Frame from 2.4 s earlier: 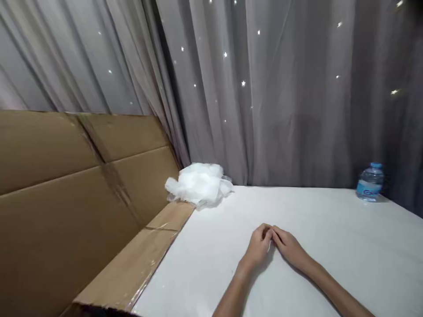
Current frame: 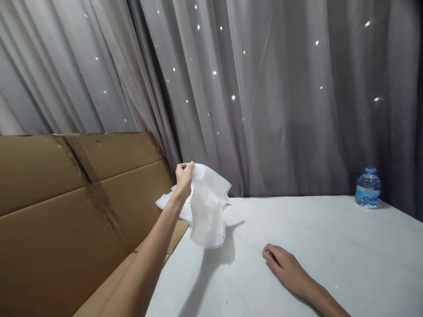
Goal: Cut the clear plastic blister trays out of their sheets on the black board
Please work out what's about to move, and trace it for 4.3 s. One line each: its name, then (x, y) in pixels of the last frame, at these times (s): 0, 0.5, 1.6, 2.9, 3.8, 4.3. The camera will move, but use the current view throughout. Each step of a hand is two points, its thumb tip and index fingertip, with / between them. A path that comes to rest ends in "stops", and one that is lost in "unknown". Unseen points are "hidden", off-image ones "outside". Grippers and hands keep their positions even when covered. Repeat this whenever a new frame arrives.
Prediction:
translucent plastic sheet: (208, 204) (239, 216) (273, 284) (284, 266) (286, 280) (290, 275)
left hand: (194, 159)/(193, 159) (234, 178)/(223, 171) (236, 237)/(227, 257) unknown
right hand: (266, 251)/(267, 260) (260, 235)/(276, 207) (291, 260)/(284, 248) (317, 214)/(320, 228) (311, 264)/(299, 247) (319, 233)/(316, 238)

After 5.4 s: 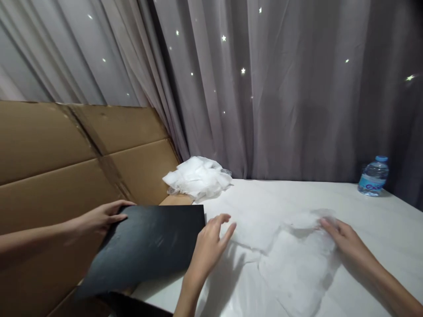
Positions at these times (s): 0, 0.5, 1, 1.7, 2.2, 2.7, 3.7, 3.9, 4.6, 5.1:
translucent plastic sheet: (291, 251) (329, 250) (371, 249) (387, 245) stops
black board: (151, 245) (151, 245) (217, 242) (244, 247) stops
roll of clear packing tape: hidden (188, 240) (188, 240) (263, 244) (262, 246) (262, 247) (276, 266) (283, 269) (278, 266) (279, 270)

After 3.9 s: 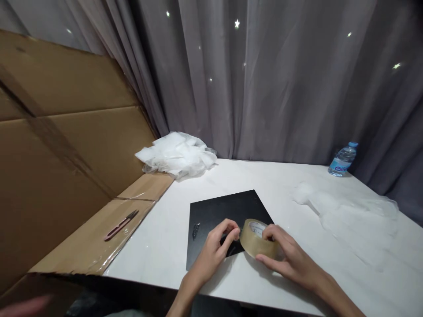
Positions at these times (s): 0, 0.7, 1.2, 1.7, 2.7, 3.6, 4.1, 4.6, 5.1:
translucent plastic sheet: (349, 215) (349, 215) (349, 215) (349, 215) (349, 215) (349, 215) (342, 190) (307, 177) (275, 164)
black board: (228, 224) (228, 224) (228, 224) (228, 224) (228, 227) (250, 213) stops
roll of clear packing tape: (258, 240) (255, 238) (255, 240) (250, 242) (237, 209) (242, 205) (251, 203) (248, 207) (247, 211)
left hand: (237, 230)/(239, 236) (248, 225)/(251, 222) (249, 221)/(251, 220) (246, 216)/(247, 216) (250, 181)/(247, 186) (256, 177)/(252, 182) (270, 177)/(265, 181) (262, 179)/(259, 184) (258, 181)/(255, 187)
right hand: (260, 252)/(264, 243) (257, 225)/(252, 222) (258, 219)/(253, 219) (260, 220)/(257, 224) (251, 265)/(251, 234) (311, 199)/(303, 191) (337, 185)/(343, 181) unknown

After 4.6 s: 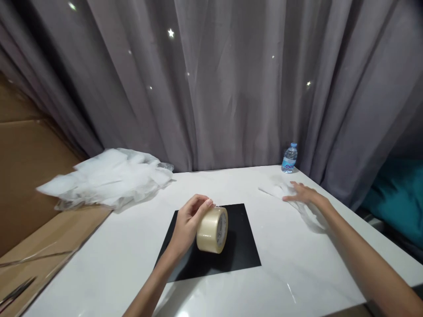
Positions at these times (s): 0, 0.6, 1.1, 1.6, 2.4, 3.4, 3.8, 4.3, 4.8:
translucent plastic sheet: (264, 185) (234, 177) (238, 177) (238, 175) stops
roll of clear packing tape: (212, 229) (208, 235) (228, 233) (236, 222) (234, 221) (245, 217) (248, 217) (269, 245) (291, 265)
left hand: (211, 202)/(210, 207) (207, 205)/(207, 212) (228, 205)/(226, 211) (232, 199)/(231, 205) (232, 196)/(230, 202) (243, 191)/(241, 197) (245, 192)/(244, 198) (266, 214)/(257, 217) (279, 228)/(274, 234)

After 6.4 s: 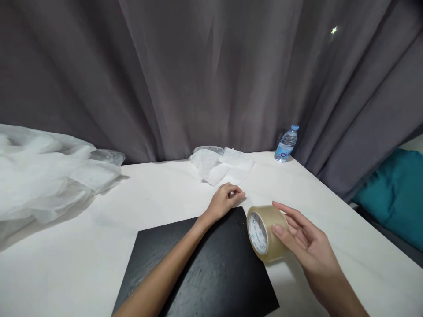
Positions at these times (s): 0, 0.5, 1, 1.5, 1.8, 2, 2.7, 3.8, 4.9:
left hand: (245, 193)/(243, 197) (242, 195)/(241, 198) (242, 196)/(240, 198) (245, 193)/(236, 196) (243, 195)/(242, 198) (243, 198)/(246, 202) (248, 194)/(244, 195) (247, 194)/(246, 196) (243, 205)/(251, 200)
right hand: (275, 222)/(272, 206) (265, 218)/(263, 202) (265, 219)/(264, 204) (263, 220)/(263, 206) (264, 221)/(263, 205) (264, 220)/(264, 205) (258, 218)/(258, 201) (260, 221)/(260, 203) (266, 220)/(266, 202)

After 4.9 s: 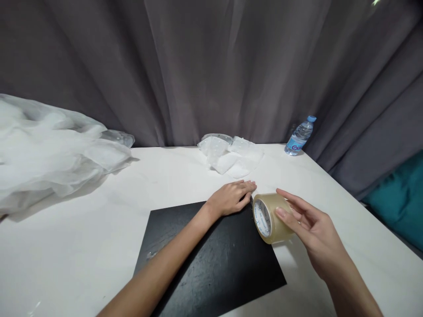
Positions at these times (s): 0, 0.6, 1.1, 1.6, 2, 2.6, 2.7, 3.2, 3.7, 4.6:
roll of clear packing tape: (273, 217) (274, 218) (273, 221) (277, 231) (278, 234) (281, 234) (283, 238) (291, 255) (293, 259) (292, 262)
left hand: (251, 194)/(259, 189) (259, 235)/(250, 193) (261, 244)/(250, 194) (263, 245)/(250, 193) (263, 244)/(255, 196) (263, 245)/(255, 195) (263, 245)/(255, 195) (263, 244)/(255, 195) (262, 243)/(256, 194) (262, 245)/(262, 192)
right hand: (278, 208)/(276, 191) (279, 206)/(275, 191) (277, 212)/(274, 196) (282, 220)/(277, 200) (281, 231)/(273, 220) (278, 243)/(277, 238) (280, 247)/(280, 242) (285, 264)/(289, 260) (285, 266)/(289, 263) (290, 275)/(292, 259)

